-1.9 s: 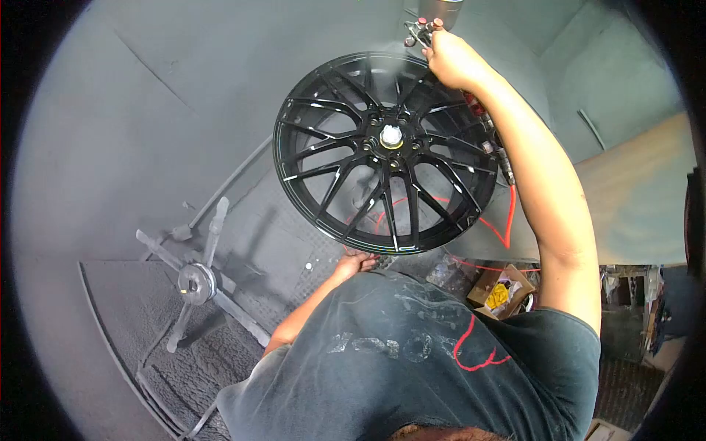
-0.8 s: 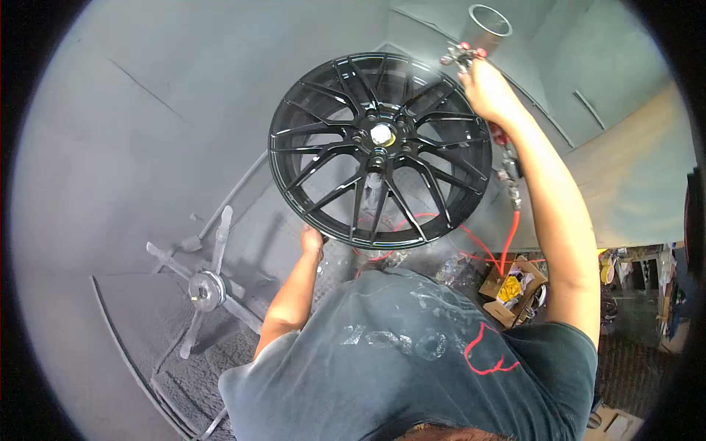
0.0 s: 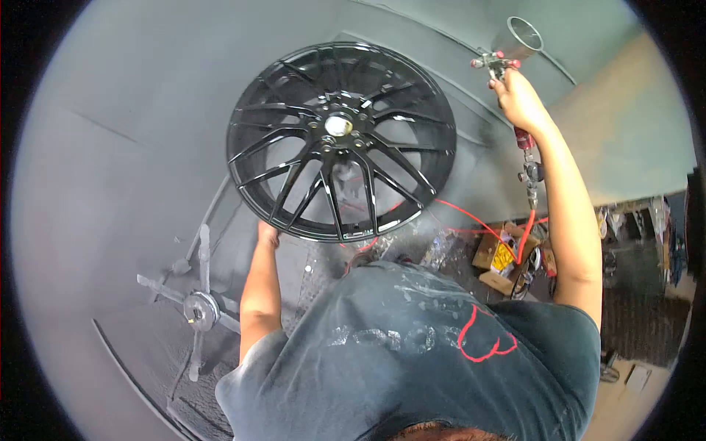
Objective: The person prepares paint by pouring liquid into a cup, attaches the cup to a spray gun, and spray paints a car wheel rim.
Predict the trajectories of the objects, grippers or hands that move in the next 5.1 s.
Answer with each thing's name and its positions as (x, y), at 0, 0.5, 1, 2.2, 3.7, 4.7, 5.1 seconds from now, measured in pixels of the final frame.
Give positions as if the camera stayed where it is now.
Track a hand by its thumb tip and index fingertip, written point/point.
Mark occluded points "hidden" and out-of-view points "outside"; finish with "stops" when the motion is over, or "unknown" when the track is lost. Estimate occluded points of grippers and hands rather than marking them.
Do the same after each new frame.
spray gun with metal cup: (501, 61) (538, 180) (531, 209) (541, 217) (468, 230) (467, 240) (482, 228)
left hand: (275, 210)/(279, 209) (336, 233)/(345, 238) (418, 281)/(420, 275) (390, 274)/(388, 271) (371, 245)/(377, 241) (335, 287)/(330, 285) (316, 248)/(319, 251)
right hand: (490, 79)/(502, 82) (531, 201)/(531, 200) (523, 230)/(525, 245) (532, 233)/(525, 243) (459, 248)/(455, 244) (453, 255)/(461, 251) (469, 242)/(473, 238)

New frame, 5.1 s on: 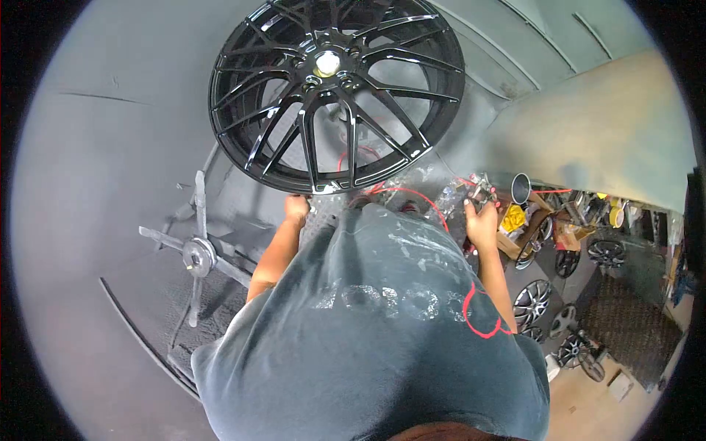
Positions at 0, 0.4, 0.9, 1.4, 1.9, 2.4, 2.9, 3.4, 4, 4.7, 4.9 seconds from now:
spray gun with metal cup: (487, 191) (533, 186) (548, 179) (541, 177) (521, 191) (538, 166) (515, 176) (503, 192) (500, 187) (514, 184) (499, 190)
left hand: (309, 193)/(312, 195) (283, 170)/(286, 169) (304, 172)/(311, 175) (326, 182)/(335, 180) (358, 190)/(364, 191) (304, 173)/(310, 174) (332, 184)/(339, 178) (360, 190)/(368, 192) (314, 176)/(323, 176) (318, 181)/(325, 180) (300, 176)/(307, 175)
right hand: (469, 204)/(474, 199) (515, 205)/(514, 193) (544, 208)/(537, 195) (533, 203)/(530, 188) (521, 220)/(512, 209) (530, 189)/(529, 174) (508, 203)/(505, 194) (499, 217)/(497, 197) (495, 214)/(490, 201) (507, 209)/(505, 188) (494, 220)/(490, 201)

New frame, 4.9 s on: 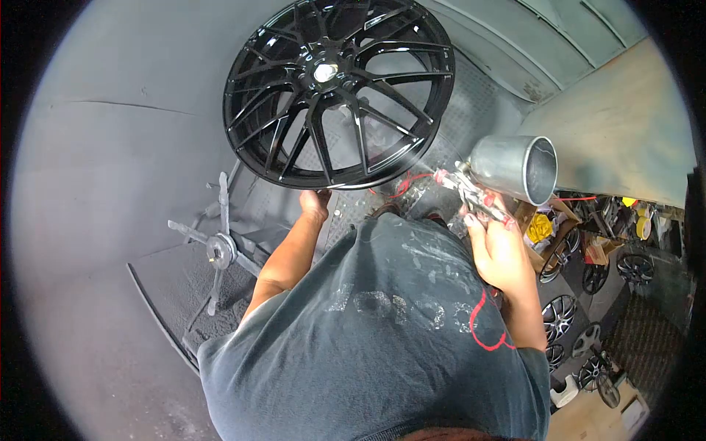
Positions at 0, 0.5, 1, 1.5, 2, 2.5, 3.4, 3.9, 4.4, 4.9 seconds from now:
spray gun with metal cup: (478, 189) (468, 193) (474, 191) (462, 190) (477, 194) (460, 213) (449, 213) (517, 176) (325, 105) (519, 123)
left hand: (311, 179)/(318, 177) (367, 190)/(375, 192) (318, 182)/(323, 180) (375, 194)/(381, 193) (321, 182)/(329, 182) (374, 192)/(380, 192) (360, 192)/(365, 188) (341, 195)/(343, 192) (315, 226)/(316, 224) (316, 221)/(318, 218)
right hand: (472, 221)/(468, 200) (464, 226)/(460, 212) (467, 223)/(465, 199) (458, 217)/(457, 197) (470, 220)/(472, 201) (457, 244)/(452, 225) (445, 248)/(438, 239) (499, 206)/(501, 203) (324, 146)/(321, 131) (498, 138)/(505, 144)

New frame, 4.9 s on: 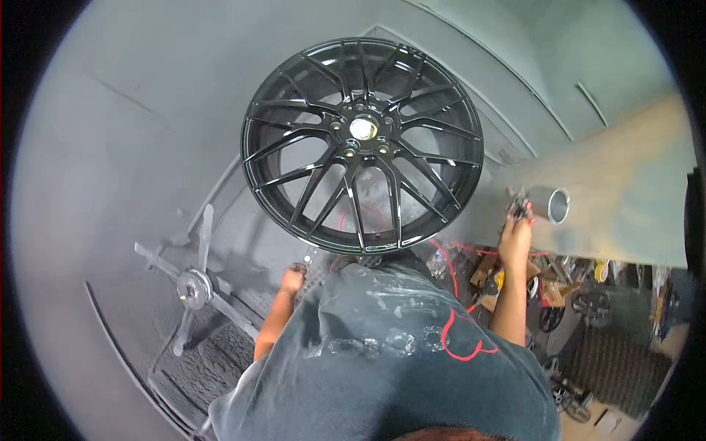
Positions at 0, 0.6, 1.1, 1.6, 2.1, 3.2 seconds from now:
spray gun with metal cup: (526, 206) (479, 240) (456, 249) (399, 342) (321, 425) outside
left hand: (305, 271)/(307, 268) (388, 321)/(387, 319) (394, 367)/(391, 370) (399, 412)/(401, 411) (427, 421)/(430, 419) (462, 386)/(462, 380)
right hand: (508, 217)/(511, 222) (473, 258)/(475, 246) (452, 274)/(451, 254) (412, 359)/(401, 343) (345, 434)/(329, 423) outside

